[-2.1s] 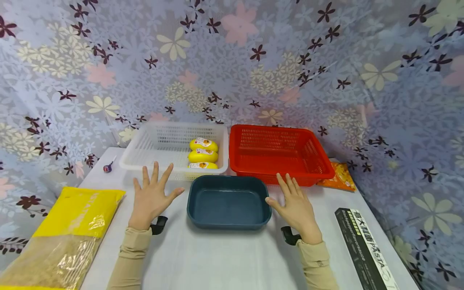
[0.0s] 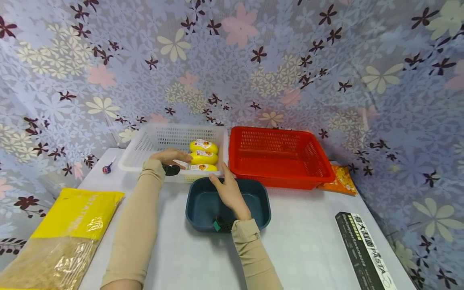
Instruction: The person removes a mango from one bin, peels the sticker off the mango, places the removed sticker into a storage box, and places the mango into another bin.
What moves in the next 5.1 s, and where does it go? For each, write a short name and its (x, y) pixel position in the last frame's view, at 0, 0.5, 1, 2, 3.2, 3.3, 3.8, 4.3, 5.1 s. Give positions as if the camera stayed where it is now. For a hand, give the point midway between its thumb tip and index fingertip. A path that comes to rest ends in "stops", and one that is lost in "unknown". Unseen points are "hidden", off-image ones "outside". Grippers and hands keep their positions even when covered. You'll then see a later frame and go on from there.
yellow mango: (203, 169) (203, 169) (203, 169) (199, 159) (209, 186) (214, 194) (229, 225) (228, 253) (226, 253)
white fruit sticker: (199, 168) (199, 168) (198, 166) (198, 152) (207, 185) (212, 193) (229, 224) (228, 251) (225, 252)
left hand: (198, 159) (201, 161) (203, 163) (203, 151) (210, 187) (214, 194) (228, 223) (224, 244) (223, 239)
right hand: (222, 167) (220, 160) (220, 160) (220, 160) (238, 171) (245, 174) (253, 204) (240, 247) (234, 251)

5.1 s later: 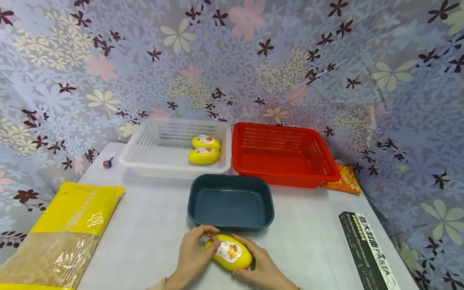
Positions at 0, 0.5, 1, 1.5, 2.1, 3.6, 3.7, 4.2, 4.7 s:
yellow mango: (229, 252) (229, 251) (228, 251) (228, 252) (228, 252) (235, 257) (240, 256) (266, 227) (287, 191)
white fruit sticker: (228, 251) (230, 252) (207, 197) hidden hidden (207, 192) stops
left hand: (225, 238) (225, 235) (214, 188) (221, 190) (222, 192) (249, 181) (248, 181) (251, 173) (255, 164)
right hand: (237, 249) (237, 249) (237, 249) (237, 248) (236, 248) (245, 252) (248, 250) (275, 224) (297, 190)

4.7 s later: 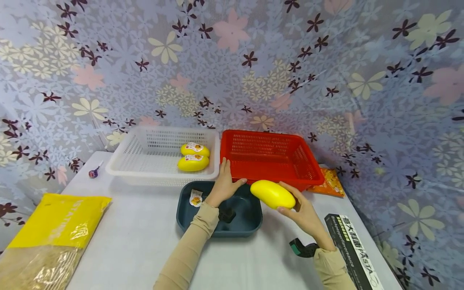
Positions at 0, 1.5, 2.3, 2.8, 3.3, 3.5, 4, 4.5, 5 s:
yellow mango: (273, 194) (246, 172) (249, 175) stops
left hand: (243, 169) (241, 168) (240, 168) (239, 169) (236, 174) (234, 176) (212, 157) (201, 151) (197, 149)
right hand: (283, 193) (252, 170) (255, 165) (259, 163) (259, 165) (256, 167) (225, 170) (216, 164) (215, 162)

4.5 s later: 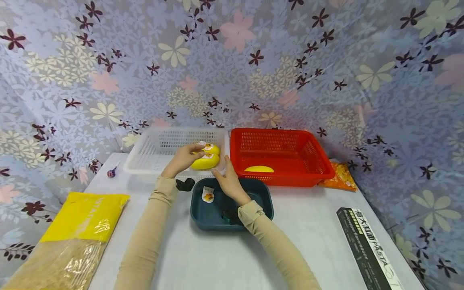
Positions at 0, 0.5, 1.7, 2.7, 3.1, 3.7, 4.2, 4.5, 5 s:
yellow mango: (204, 161) (204, 161) (206, 165) (205, 156) (198, 155) (190, 171) (204, 195) (215, 209) (233, 237)
white fruit sticker: (207, 156) (205, 156) (207, 164) (207, 150) (198, 150) (191, 170) (205, 194) (217, 207) (236, 236)
left hand: (211, 149) (207, 148) (210, 159) (209, 152) (202, 143) (197, 161) (209, 183) (221, 196) (239, 222)
right hand: (226, 162) (225, 160) (224, 161) (223, 161) (223, 161) (224, 161) (225, 163) (233, 169) (250, 182)

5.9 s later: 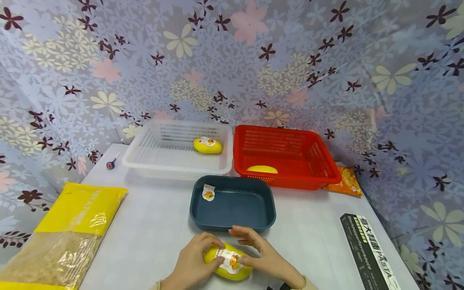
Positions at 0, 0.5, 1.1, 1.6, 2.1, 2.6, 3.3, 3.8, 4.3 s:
white fruit sticker: (230, 261) (228, 255) (231, 254) (209, 221) (208, 208) hidden hidden hidden (208, 209)
left hand: (230, 252) (227, 246) (232, 237) (216, 209) (219, 197) (224, 197) (228, 205) (230, 201) (232, 182)
right hand: (240, 239) (231, 252) stops

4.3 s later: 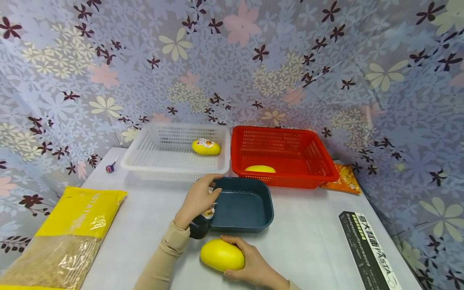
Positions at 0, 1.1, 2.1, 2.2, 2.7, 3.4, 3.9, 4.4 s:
yellow mango: (223, 255) (224, 258) (274, 201) (278, 186) (279, 147) (257, 154) (257, 158) (265, 157)
left hand: (229, 182) (251, 162) stops
right hand: (227, 251) (228, 253) (280, 199) (285, 185) (286, 146) (264, 150) (267, 152) (273, 153)

